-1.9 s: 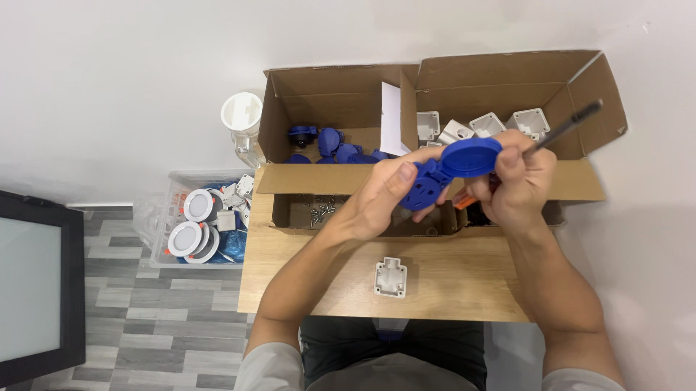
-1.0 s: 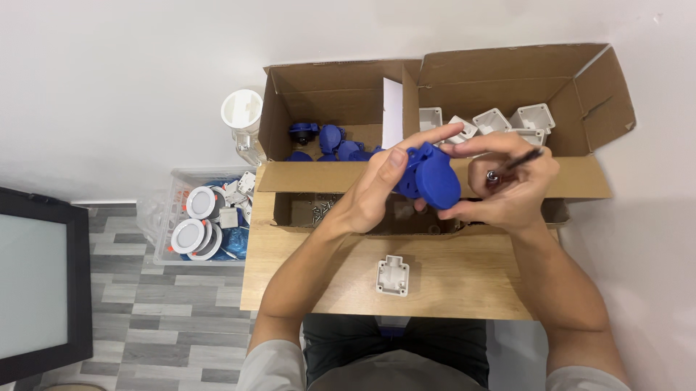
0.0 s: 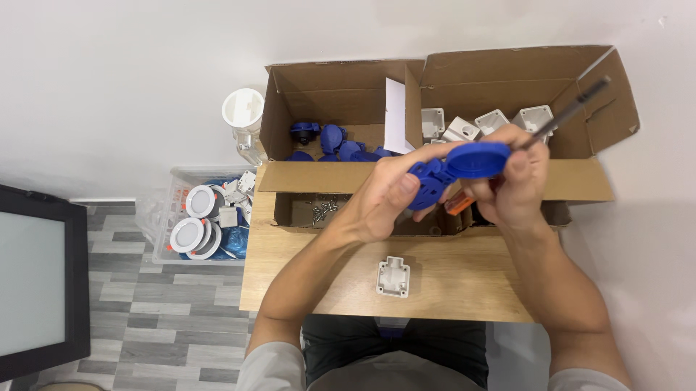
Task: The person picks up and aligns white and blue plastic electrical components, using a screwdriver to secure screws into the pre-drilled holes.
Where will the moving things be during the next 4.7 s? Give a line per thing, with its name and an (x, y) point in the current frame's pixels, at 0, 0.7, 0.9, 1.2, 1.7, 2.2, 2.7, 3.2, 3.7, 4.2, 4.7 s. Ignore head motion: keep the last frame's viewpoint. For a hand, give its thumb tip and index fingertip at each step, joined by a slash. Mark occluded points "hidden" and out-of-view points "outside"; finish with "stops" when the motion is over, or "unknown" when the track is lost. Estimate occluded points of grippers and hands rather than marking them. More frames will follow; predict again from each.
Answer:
blue socket with hinged lid: (446, 174) (425, 178) (426, 176) (428, 163) (430, 175) (438, 174) (433, 170) (439, 175) (449, 177) (440, 177) (441, 186)
orange-handled screwdriver: (526, 146) (487, 201) (483, 202) (488, 195) (500, 193) (503, 221) (489, 200) (494, 197) (530, 188) (504, 201) (499, 204)
left hand: (416, 178)/(471, 150) (399, 170)/(463, 126) (405, 166)/(463, 122) (427, 181)/(452, 119) (445, 187)/(444, 137) (442, 193)/(445, 141) (447, 189)/(434, 135) (454, 202)/(448, 145) (424, 213)/(439, 141) (427, 209)/(438, 141) (445, 201)/(457, 170)
right hand: (526, 152)/(479, 155) (418, 201)/(457, 151) (425, 196)/(456, 160) (440, 193)/(461, 146) (461, 177)/(466, 145) (481, 185)/(472, 178) (451, 191)/(470, 141) (444, 192)/(464, 152) (509, 198)/(484, 150) (460, 213)/(467, 147) (448, 215)/(461, 154)

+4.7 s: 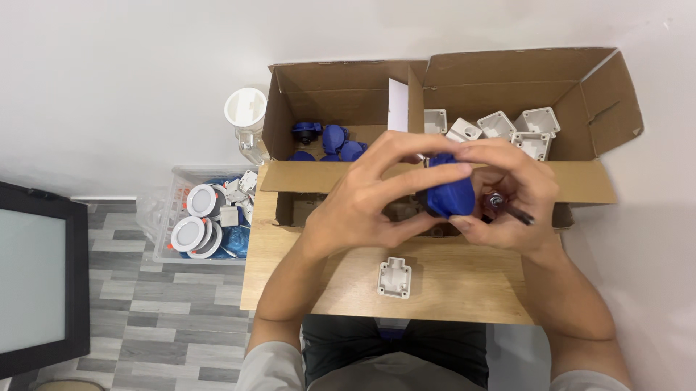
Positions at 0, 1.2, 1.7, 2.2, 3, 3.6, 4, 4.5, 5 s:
blue socket with hinged lid: (448, 187) (314, 130) (322, 146) stops
orange-handled screwdriver: (503, 205) (420, 274) (433, 261) (496, 240) (505, 237) (511, 235) (508, 232) stops
white plastic housing box: (395, 278) (385, 281) (398, 249) (455, 199) (456, 182) (458, 182) (455, 183) (444, 180) (449, 184)
left hand: (450, 202)/(463, 171) (322, 139)/(317, 117) (371, 147)/(364, 125) (447, 211)/(459, 153) (437, 218)/(438, 136) (435, 218)/(446, 132) (429, 220)/(438, 132) (438, 229)/(418, 151) (440, 214)/(417, 169)
right hand: (453, 216)/(466, 155) (398, 301)/(386, 269) (425, 280)/(402, 242) (441, 234)/(470, 164) (437, 220)/(488, 167) (439, 226)/(494, 173) (440, 225)/(500, 171) (458, 233)/(488, 158) (465, 197)/(492, 161)

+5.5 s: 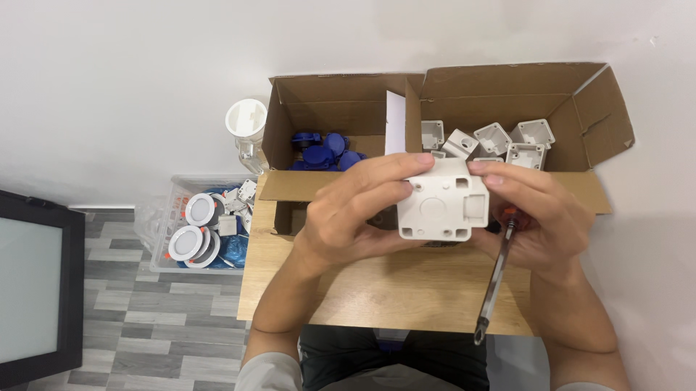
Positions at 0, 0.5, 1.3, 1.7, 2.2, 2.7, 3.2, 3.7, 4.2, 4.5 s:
orange-handled screwdriver: (507, 239) (505, 244) (508, 247) (509, 248) (510, 248) (511, 249) (512, 252) (513, 260) stops
white plastic housing box: (442, 201) (434, 208) (436, 211) (436, 210) (438, 207) (437, 206) (439, 211) (436, 216) stops
left hand: (429, 235)/(409, 189) (421, 230)/(403, 195) (422, 228)/(403, 203) (419, 231)/(402, 203) (418, 229)/(406, 199) (419, 227)/(409, 203) (420, 224)/(403, 209) (417, 223)/(402, 210) (422, 236)/(401, 208) (422, 236)/(399, 211)
right hand: (467, 225)/(496, 179) (456, 227)/(484, 195) (460, 229)/(488, 199) (463, 229)/(488, 200) (464, 220)/(490, 198) (465, 221)/(491, 199) (461, 230)/(490, 204) (460, 240)/(488, 205) (456, 242)/(485, 207) (455, 243)/(485, 208)

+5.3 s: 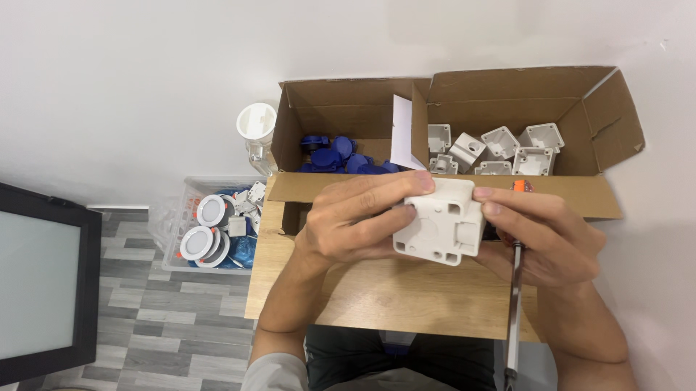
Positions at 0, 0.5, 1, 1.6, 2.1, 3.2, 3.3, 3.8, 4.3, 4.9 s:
orange-handled screwdriver: (518, 264) (516, 264) (517, 255) (517, 255) (517, 255) (517, 253) (517, 252) (538, 230) (554, 154) (522, 153)
white plastic housing box: (439, 222) (438, 222) (442, 207) (453, 194) (453, 193) (451, 188) (451, 188) (466, 167) (514, 132) (494, 159)
left hand: (421, 234)/(407, 212) (424, 236)/(402, 214) (432, 226)/(432, 226) (429, 220)/(445, 223) (437, 221)/(444, 224) (436, 210)/(446, 217) (446, 214)/(442, 209) (439, 185)/(442, 157) (418, 169)/(404, 164) (337, 177)/(350, 180)
right hand: (457, 241)/(489, 209) (460, 244)/(487, 209) (473, 235)/(498, 195) (478, 225)/(510, 192) (476, 221)/(511, 190) (477, 218)/(507, 185) (477, 219)/(505, 184) (475, 193)/(505, 156) (512, 150)/(514, 114) (500, 155)/(508, 127)

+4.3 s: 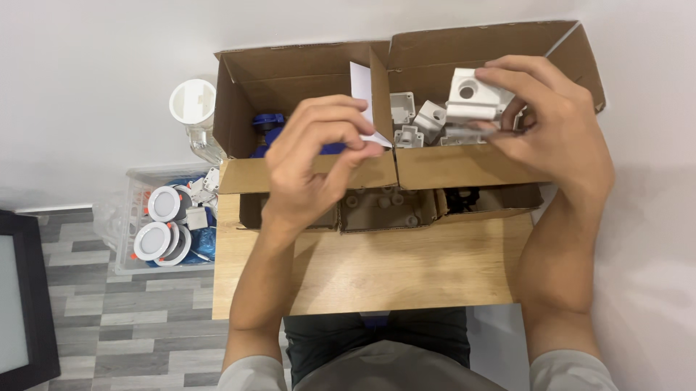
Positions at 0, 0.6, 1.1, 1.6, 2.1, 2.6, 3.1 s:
orange-handled screwdriver: (520, 119) (487, 120) (401, 223) (407, 259) (439, 255) (461, 245) (458, 246)
white plastic housing box: (478, 98) (459, 127) (459, 127) hidden hidden hidden hidden
assembled white and blue socket: (212, 180) (212, 180) (212, 180) (212, 180) (198, 182) (171, 200) (150, 273)
left hand: (380, 149)/(364, 145) (283, 170)/(300, 172) (148, 178)/(147, 186) (217, 194)/(209, 188) (228, 185)/(210, 169) (197, 196)/(180, 195) (192, 274)/(166, 250)
right hand: (477, 117)/(479, 78) (465, 124)/(473, 93) (381, 239)/(370, 228) (414, 266)/(382, 249) (430, 253)/(417, 250) (447, 236)/(438, 238) (441, 243)/(439, 243)

